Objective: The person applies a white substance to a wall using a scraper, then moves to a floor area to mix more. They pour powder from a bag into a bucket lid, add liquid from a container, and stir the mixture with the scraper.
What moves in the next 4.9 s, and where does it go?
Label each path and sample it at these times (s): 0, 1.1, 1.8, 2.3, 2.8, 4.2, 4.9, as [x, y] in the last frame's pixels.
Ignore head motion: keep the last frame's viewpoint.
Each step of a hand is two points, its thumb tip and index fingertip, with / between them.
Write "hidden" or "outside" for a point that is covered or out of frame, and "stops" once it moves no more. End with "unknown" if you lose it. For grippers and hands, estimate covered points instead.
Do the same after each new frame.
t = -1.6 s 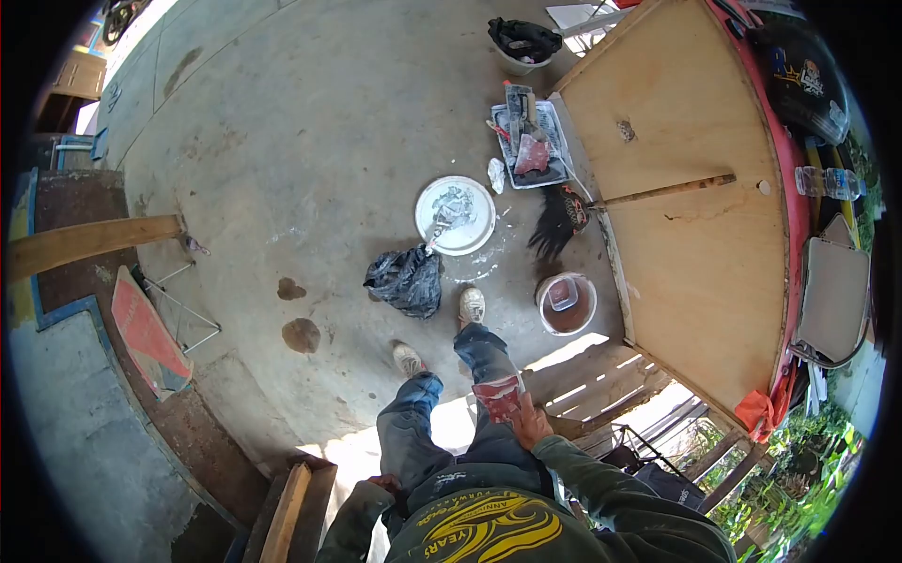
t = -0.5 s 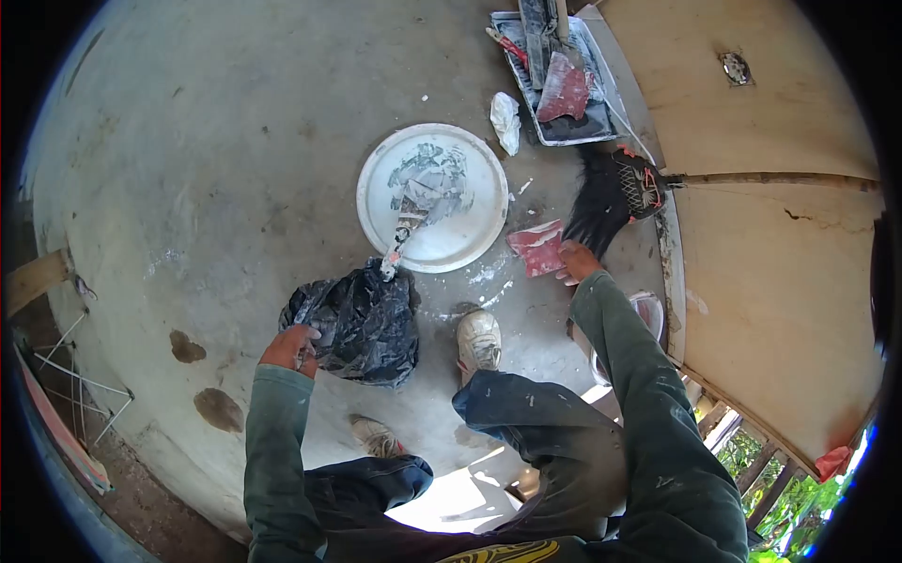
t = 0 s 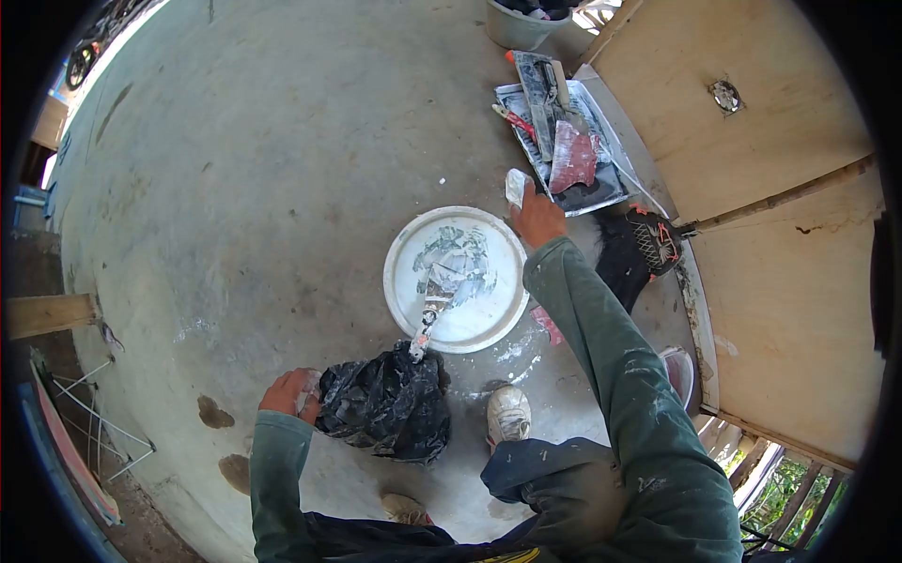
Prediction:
small white powder bag: [517, 189] [439, 379] [461, 369] [543, 315] [534, 303] [530, 303] [526, 314]
left hand: [313, 399]/[312, 377] [427, 419]/[416, 373] [418, 426]/[414, 390] [375, 403]/[372, 368] [363, 404]/[363, 370] [354, 401]/[355, 368] [357, 399]/[359, 365]
right hand: [515, 211]/[530, 188] [456, 383]/[439, 351] [447, 368]/[444, 346] [531, 292]/[533, 308] [521, 278]/[527, 299] [521, 301]/[524, 297] [511, 312]/[526, 317]

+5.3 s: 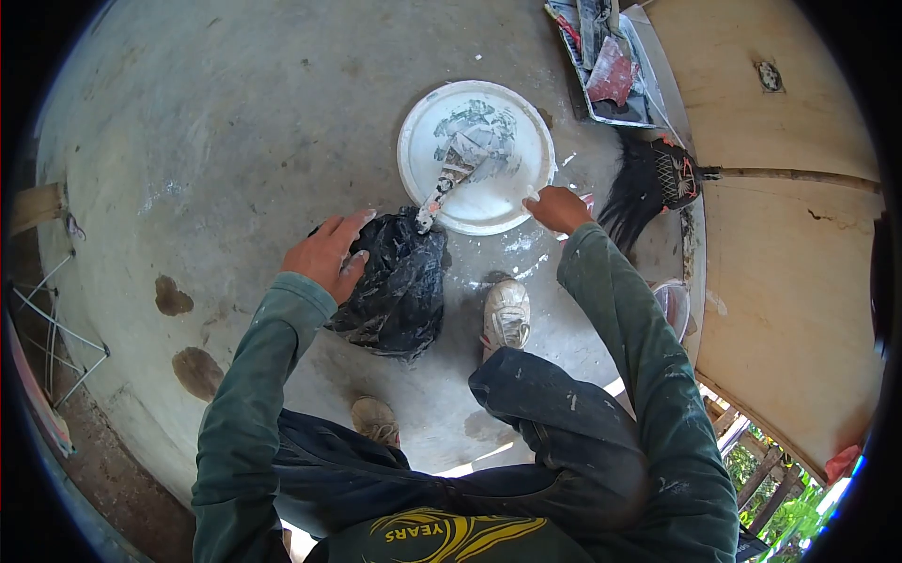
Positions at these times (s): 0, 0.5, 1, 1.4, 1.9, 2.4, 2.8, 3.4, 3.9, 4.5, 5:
small white powder bag: [538, 203] [536, 209] [570, 266] [555, 267] stops
black plastic bag: [390, 286] [390, 286] [390, 286] [384, 286] [371, 291] [294, 256] [308, 196] stops
white bucket lid: [476, 158] [476, 158] [476, 158] [476, 158] [476, 158] [476, 158] [476, 158] [486, 166] [476, 192] [459, 177] [463, 195]
metal scraper: [445, 183] [445, 183] [445, 183] [445, 183] [445, 183] [445, 183] [445, 183] [445, 183] [451, 225] [459, 222] [478, 235]
clear plastic container: [658, 311] [658, 311] [658, 311] [658, 311] [658, 311] [661, 315] [649, 314] [659, 315] [650, 317] [674, 294] [591, 183]
left hand: [358, 257]/[367, 215] [359, 257]/[368, 214] [353, 252]/[362, 212] [340, 258]/[330, 216] [313, 239]/[301, 232] [190, 201]/[191, 205] [246, 164]/[239, 126] [410, 164]/[395, 157] [396, 214]/[382, 197] [411, 242]/[396, 228] [429, 264]/[418, 260]
right hand: [527, 204]/[544, 207] [536, 212]/[545, 211] [558, 255]/[567, 246] [555, 271]/[565, 248] [415, 287]/[391, 266] [676, 300]/[678, 293] [676, 319]/[685, 318] [682, 330]/[693, 327] [670, 328]/[690, 319] [694, 310]/[694, 314] [628, 193]/[636, 192]

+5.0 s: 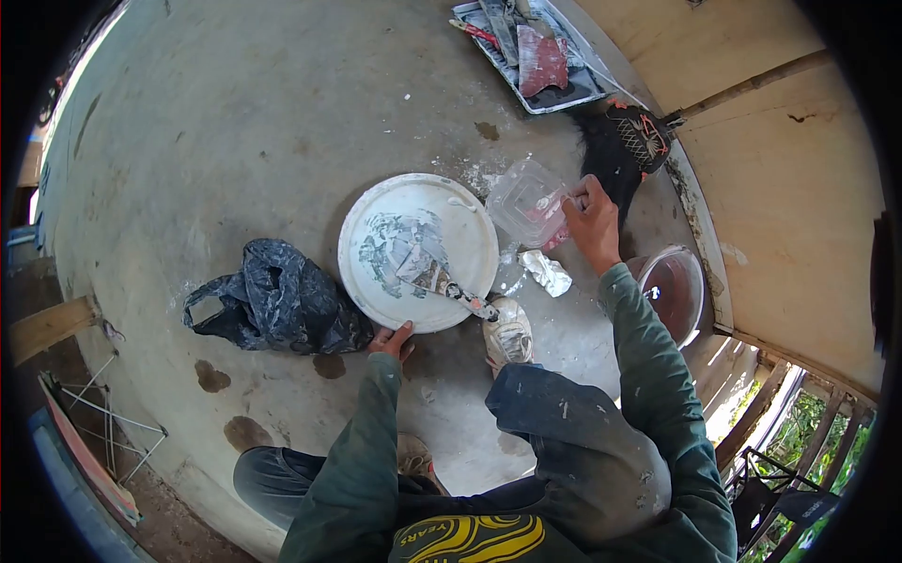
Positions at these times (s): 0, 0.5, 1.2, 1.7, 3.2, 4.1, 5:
white bucket lid: [419, 253] [421, 251] [425, 247] [427, 246] [431, 244] [441, 246] [440, 246]
metal scraper: [444, 284] [454, 281] [461, 279] [460, 277] [470, 274] [479, 187] [471, 187]
clear plastic container: [530, 203] [506, 188] [513, 184] [518, 182] [654, 301] hidden hidden
left hand: [408, 324]/[403, 319] [421, 322]/[417, 324] [424, 320]/[420, 316] [426, 320]/[421, 318] [438, 314]/[432, 323] [452, 317]/[443, 318] [454, 319]/[439, 316]
right hand: [569, 202]/[579, 197] [541, 183]/[551, 174] unknown

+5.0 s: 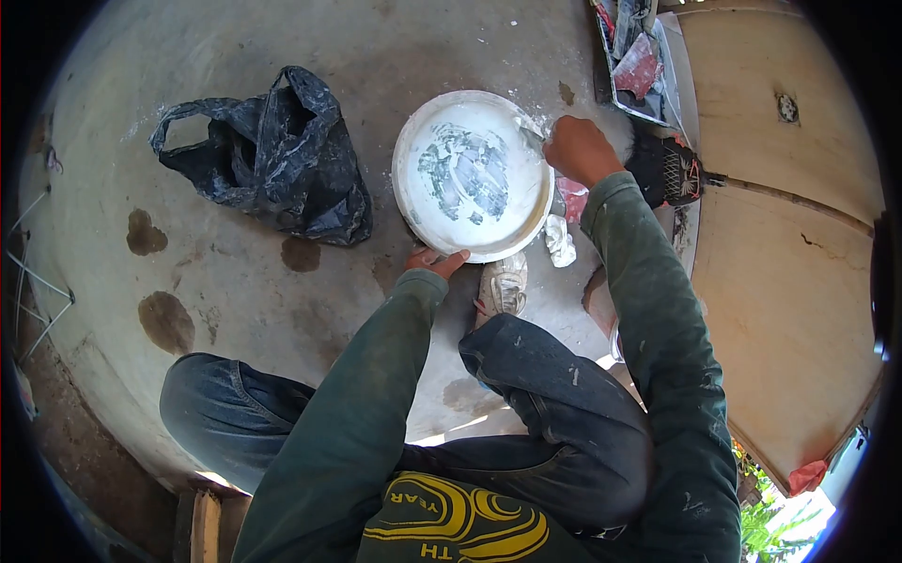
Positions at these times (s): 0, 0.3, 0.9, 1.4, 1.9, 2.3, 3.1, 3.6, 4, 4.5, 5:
metal scraper: [537, 138] [538, 142] [535, 137] [527, 142] [530, 143] [536, 146] [544, 151] [541, 147] [543, 146] [544, 155] [538, 140]

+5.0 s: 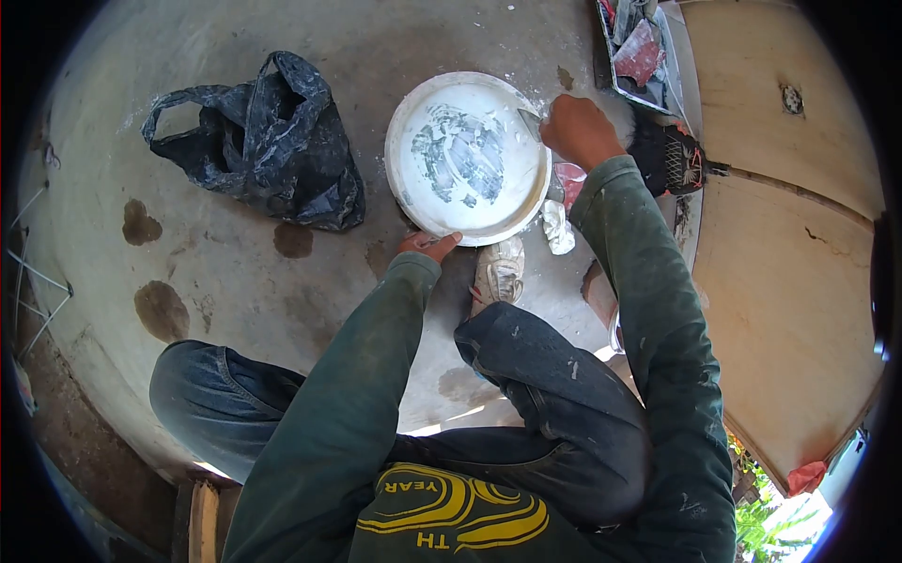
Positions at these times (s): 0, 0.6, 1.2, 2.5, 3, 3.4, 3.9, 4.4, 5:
white bucket lid: [468, 159] [468, 159] [468, 158] [468, 157] [467, 157] [465, 158] [457, 146] stops
metal scraper: [534, 122] [541, 128] [541, 125] [545, 137] [556, 152] [560, 189] [525, 205] [513, 203] [515, 205]
left hand: [457, 235]/[437, 231] [457, 235]/[434, 231] [455, 235]/[437, 229] [456, 235]/[435, 230] [452, 234]/[434, 236] [449, 234]/[434, 234] [429, 208]/[415, 209] [407, 219]/[389, 224] [234, 139]/[213, 147]
right hand: [557, 129]/[560, 119] [560, 131]/[564, 124] [562, 128]/[566, 121] [564, 136]/[569, 128] [576, 168]/[583, 165] [578, 227]/[586, 218] [544, 250]/[550, 225] [535, 251]/[544, 226] [238, 159]/[220, 151]

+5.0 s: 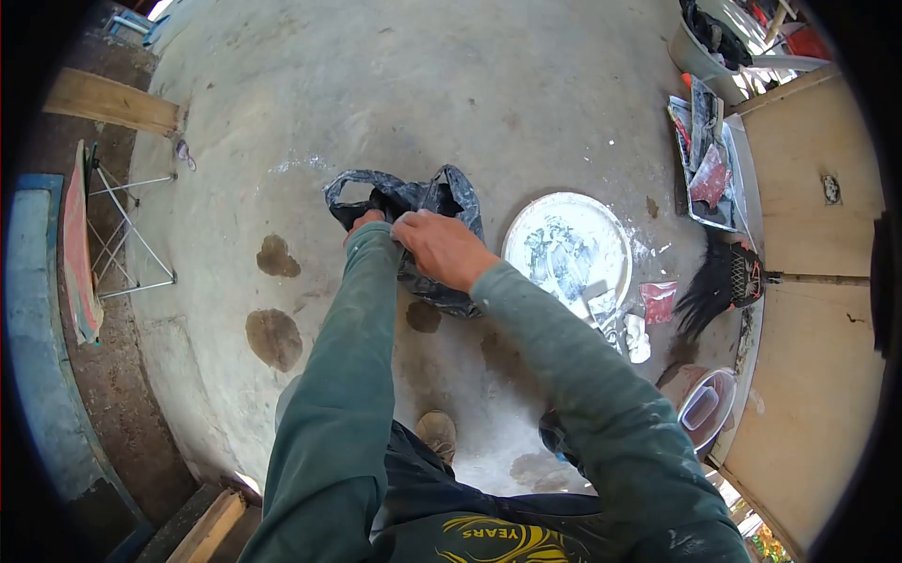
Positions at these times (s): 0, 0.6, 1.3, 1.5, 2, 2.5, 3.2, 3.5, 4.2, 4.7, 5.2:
black plastic bag: [417, 225] [426, 241] [429, 239] [428, 235] [429, 240] [418, 241] stops
left hand: [396, 222]/[375, 222] [392, 235]/[388, 240] [382, 252]/[379, 252] [383, 252]/[377, 249] [465, 332]/[450, 325] [515, 312]/[495, 309] [527, 308]/[502, 296] [522, 302]/[502, 295] stops
right hand: [419, 244]/[406, 234] [420, 250]/[421, 246] [401, 247]/[405, 238] [404, 245]/[409, 242] [409, 237]/[408, 241] [422, 243]/[424, 226] [611, 233]/[615, 226] [626, 246]/[633, 237] [629, 247]/[634, 232] [627, 233]/[627, 221] [612, 218]/[606, 206]

